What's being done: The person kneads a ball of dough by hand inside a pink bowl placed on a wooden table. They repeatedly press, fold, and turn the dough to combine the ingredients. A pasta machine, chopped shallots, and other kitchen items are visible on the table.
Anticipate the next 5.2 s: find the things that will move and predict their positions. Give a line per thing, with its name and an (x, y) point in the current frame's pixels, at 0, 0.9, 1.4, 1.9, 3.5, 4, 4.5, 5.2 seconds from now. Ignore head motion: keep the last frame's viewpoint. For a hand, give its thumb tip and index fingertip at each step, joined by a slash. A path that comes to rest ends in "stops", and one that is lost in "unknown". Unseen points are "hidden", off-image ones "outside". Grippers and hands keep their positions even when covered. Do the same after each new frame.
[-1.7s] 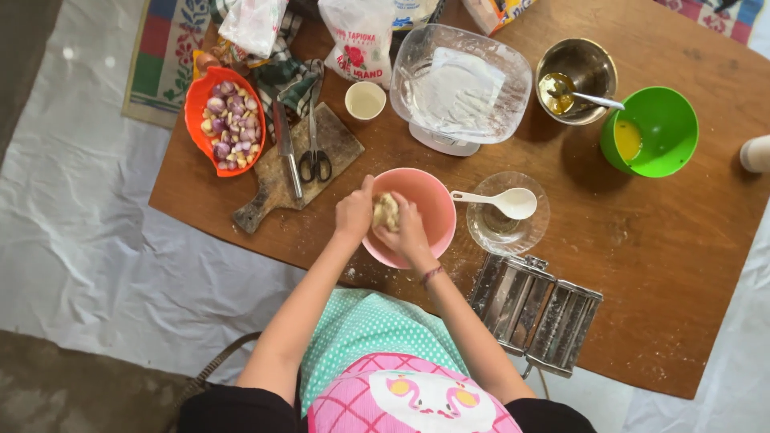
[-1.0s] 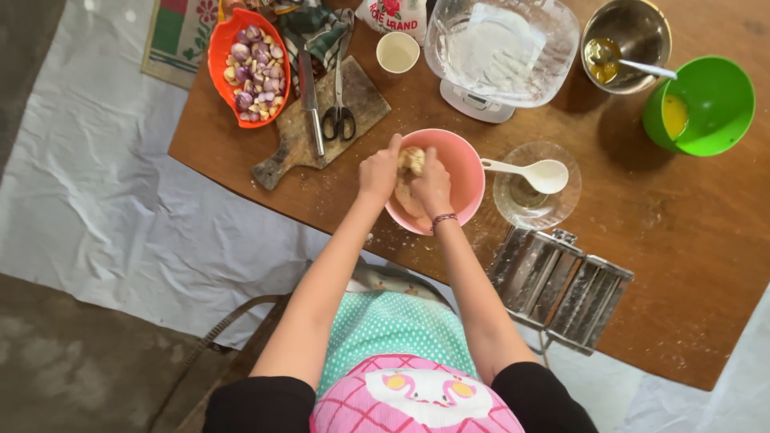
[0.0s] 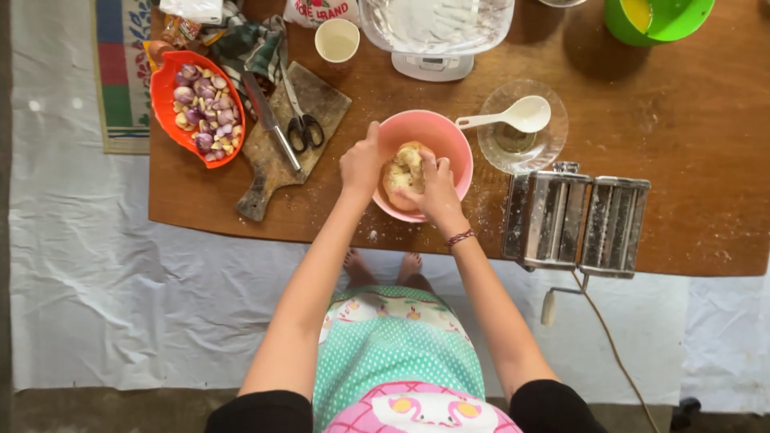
ball of dough: (407, 172) (410, 184) (408, 182) (411, 172) (410, 158) (410, 159) (410, 161) (405, 190)
left hand: (382, 151)/(375, 127) (411, 151)/(413, 127) (414, 158)/(399, 166) (408, 143)/(400, 150) unknown
right hand: (397, 195)/(421, 151) (421, 172)/(417, 153) (423, 143)/(428, 156) (435, 134)/(436, 145) (432, 127)/(444, 140) unknown

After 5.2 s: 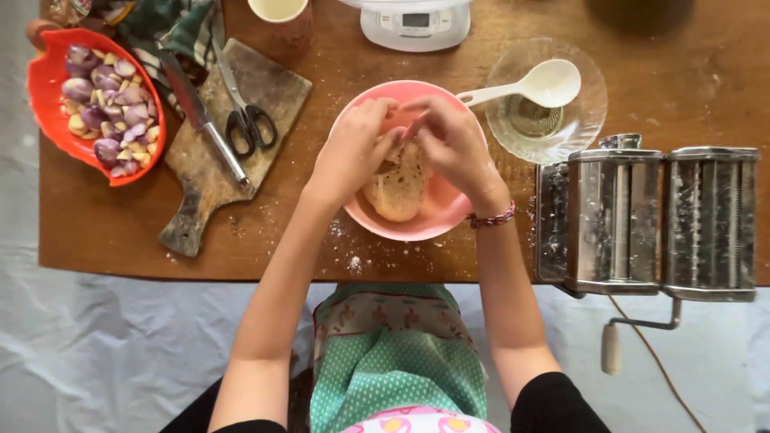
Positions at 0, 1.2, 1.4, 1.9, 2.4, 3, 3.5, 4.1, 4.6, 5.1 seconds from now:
ball of dough: (398, 180) (416, 152) (402, 157) (381, 178) (394, 179) (387, 158) (381, 167) (382, 116) (381, 143) (380, 151)
pink mixing bowl: (407, 160) (407, 160) (414, 153) (412, 166) (394, 180) (403, 155) (402, 149) (401, 150) (404, 157) (400, 149)
left hand: (399, 136)/(401, 109) (390, 166)/(394, 127) (361, 138)/(337, 108) (345, 146)/(344, 113) (324, 156)/(327, 131) (330, 143)/(328, 109) (333, 145)/(326, 102) (333, 150)/(327, 108) (335, 157)/(328, 116) (335, 148)/(327, 109)
right hand: (414, 135)/(394, 113) (407, 171)/(424, 131) (389, 139)/(418, 126) (372, 162)/(394, 174) (338, 184)/(337, 170) (345, 142)/(342, 135) (366, 180)/(382, 150) (372, 151)/(398, 102) (350, 118)/(354, 118) (374, 143)/(400, 151)

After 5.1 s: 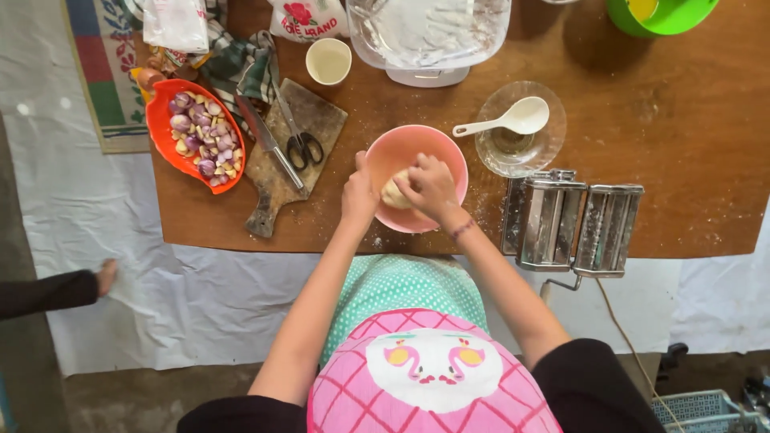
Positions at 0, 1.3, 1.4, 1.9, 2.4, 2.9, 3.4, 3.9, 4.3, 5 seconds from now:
ball of dough: (402, 191) (404, 196) (404, 190) (418, 208) (404, 192) (411, 184) (406, 182) (406, 182) (418, 194) (414, 172)
right hand: (397, 182)/(414, 187) (406, 158)/(418, 171) (397, 172)/(410, 168) (388, 189)/(396, 192) (374, 160)/(386, 163) (427, 168)/(429, 187) (384, 152)/(390, 158) (418, 166)/(422, 186) (385, 207)/(396, 183) (423, 166)/(429, 169)

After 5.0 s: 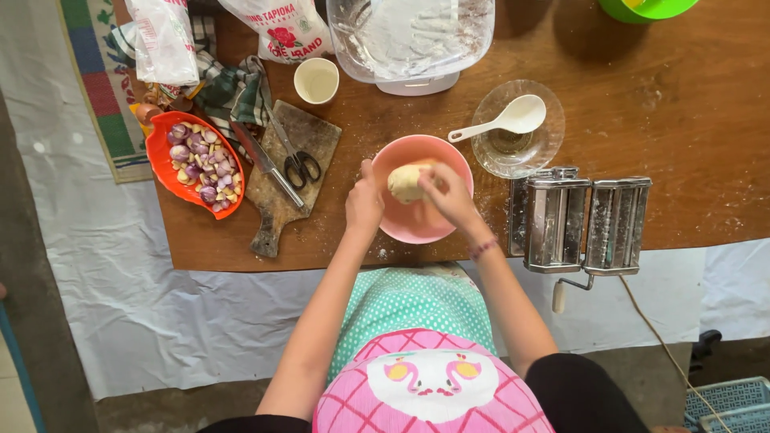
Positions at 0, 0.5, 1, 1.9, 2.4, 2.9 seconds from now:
ball of dough: (408, 183) (399, 174) (411, 179) (403, 193) (411, 188) (415, 198)
right hand: (417, 177)/(424, 179) (382, 195)/(421, 150) (419, 176)/(414, 157) (379, 201)/(391, 178) (402, 166)/(408, 167) (434, 201)/(435, 199)

